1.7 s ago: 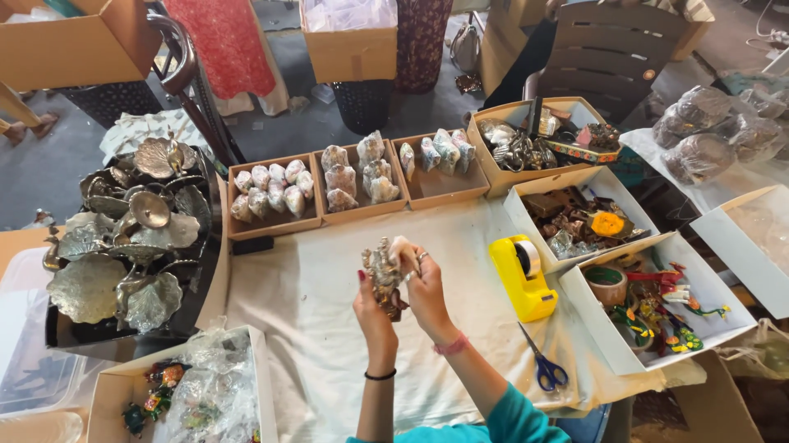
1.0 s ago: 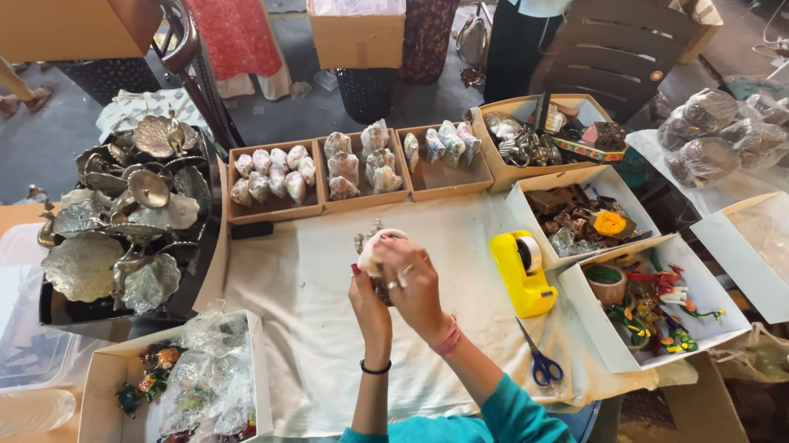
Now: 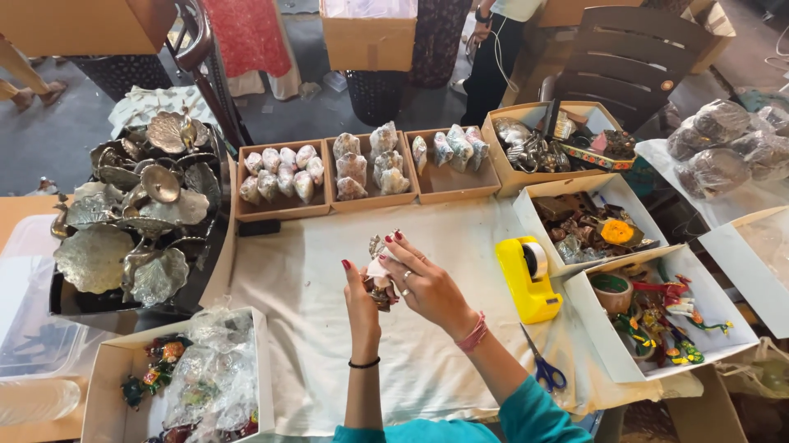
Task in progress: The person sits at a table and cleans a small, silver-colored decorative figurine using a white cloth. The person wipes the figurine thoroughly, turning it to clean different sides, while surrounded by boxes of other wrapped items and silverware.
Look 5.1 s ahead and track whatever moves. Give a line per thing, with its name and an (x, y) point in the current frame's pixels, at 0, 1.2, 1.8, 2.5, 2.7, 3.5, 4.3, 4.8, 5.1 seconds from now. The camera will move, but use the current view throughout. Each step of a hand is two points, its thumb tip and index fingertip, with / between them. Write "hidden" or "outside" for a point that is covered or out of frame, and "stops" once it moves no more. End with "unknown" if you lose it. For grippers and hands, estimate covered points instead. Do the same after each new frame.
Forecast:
small silver figurine: (380, 276) (372, 264) (371, 256) (387, 258) (389, 259) (395, 272) stops
small white cloth: (381, 265) (418, 258) (378, 276) (407, 244) (404, 258) (419, 255) (429, 255) (421, 249) (434, 249)
left hand: (341, 263)/(381, 274) (338, 269)/(376, 267) (342, 272)/(372, 260) (381, 275)/(398, 267) (380, 272)/(393, 268) (358, 271)/(399, 267) (368, 277)/(397, 269) (376, 275)/(399, 266) (360, 271)/(396, 267)
right hand: (398, 274)/(383, 256) (422, 259)/(418, 248) (387, 297)/(378, 274) (407, 259)/(411, 244) (413, 256)/(414, 244) (425, 246)/(418, 238) (443, 255)/(441, 242) (419, 266)/(420, 254) (458, 246)/(454, 234)

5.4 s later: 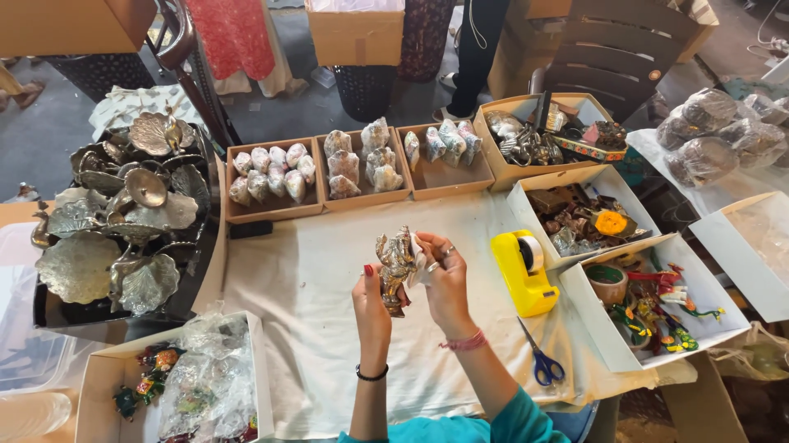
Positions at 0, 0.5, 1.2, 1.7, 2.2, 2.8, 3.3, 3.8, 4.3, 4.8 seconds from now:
small silver figurine: (394, 272) (394, 270) (391, 278) (392, 276) (379, 272) (373, 264) (364, 262) (374, 271) (382, 270) (390, 270)
small white cloth: (420, 256) (423, 255) (407, 252) (401, 238) (380, 243) (377, 255) (371, 264) (375, 253) (384, 251) hidden
left hand: (365, 267)/(395, 269) (358, 267)/(395, 270) (366, 268)/(394, 278) (368, 266)/(393, 282) (363, 266)/(384, 278) (349, 267)/(379, 272) (335, 267)/(372, 264) (349, 272)/(383, 269) (366, 271)/(389, 286) (363, 271)/(388, 268)
right hand: (423, 249)/(417, 236) (437, 248)/(431, 238) (414, 248)/(397, 241) (412, 237)/(400, 234) (389, 268)/(376, 244) (378, 289)/(375, 254) (365, 312)/(374, 257) (362, 303)/(376, 235) (376, 272)/(391, 220) (396, 280)/(389, 246)

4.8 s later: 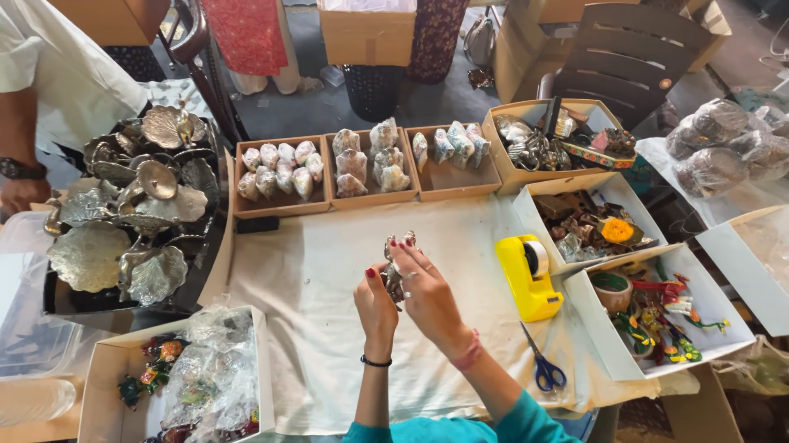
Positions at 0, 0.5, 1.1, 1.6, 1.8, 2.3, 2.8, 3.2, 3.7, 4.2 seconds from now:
small silver figurine: (396, 268) (398, 268) (416, 270) (380, 266) (387, 265) (378, 257) (351, 254) (360, 262) stops
small white cloth: hidden hidden (417, 248) (377, 261) (373, 258) (367, 275) (390, 281) (388, 273) (404, 263) (377, 285)
left hand: (369, 269)/(394, 267) (397, 270)/(403, 291) (402, 267)/(402, 278) (350, 266)/(376, 257) (361, 262)/(379, 267) (355, 263)/(375, 269) (343, 260)/(361, 262) (354, 265)/(370, 257) (348, 268)/(362, 262) (338, 273)/(353, 249)
right hand: (402, 279)/(396, 244) (402, 265)/(394, 255) (414, 244)/(405, 238) (392, 276)/(385, 258) (390, 281)/(381, 268) (395, 289)/(379, 282) (411, 289)/(402, 281) (388, 288)/(390, 273) (414, 264)/(405, 264) (387, 296)/(386, 296)

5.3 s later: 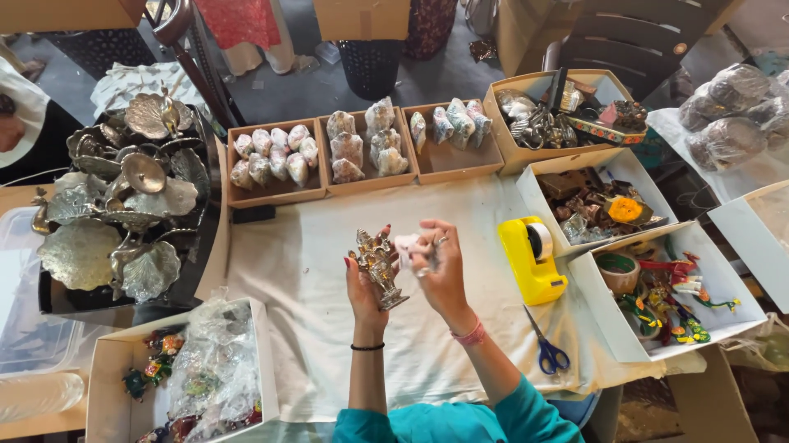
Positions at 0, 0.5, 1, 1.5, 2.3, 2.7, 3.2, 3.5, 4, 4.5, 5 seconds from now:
small silver figurine: (377, 269) (372, 262) (381, 267) (393, 276) (377, 271) (382, 269) (375, 270) (376, 271) (379, 259) (387, 232) (387, 242)
small white cloth: (413, 249) (385, 282) (399, 280) (388, 243) (387, 284) (400, 288) (487, 270) stops
left hand: (345, 258)/(375, 232) (341, 257)/(382, 234) (350, 253)/(388, 229) (371, 256)/(399, 243) (356, 254)/(382, 244) (365, 254)/(382, 242) (397, 268)/(370, 260) (402, 265)/(354, 257) (407, 296)/(356, 283) (405, 248)/(362, 227) (395, 258)/(362, 242)
right hand: (422, 252)/(417, 247) (404, 298)/(383, 290) (419, 289)/(400, 280) (396, 255)/(392, 240) (401, 280)/(393, 270) (406, 292)/(395, 278) (478, 291)/(491, 268) (481, 302)/(491, 278) (476, 298)/(487, 275) (478, 302)/(489, 278) (474, 297)/(484, 273)

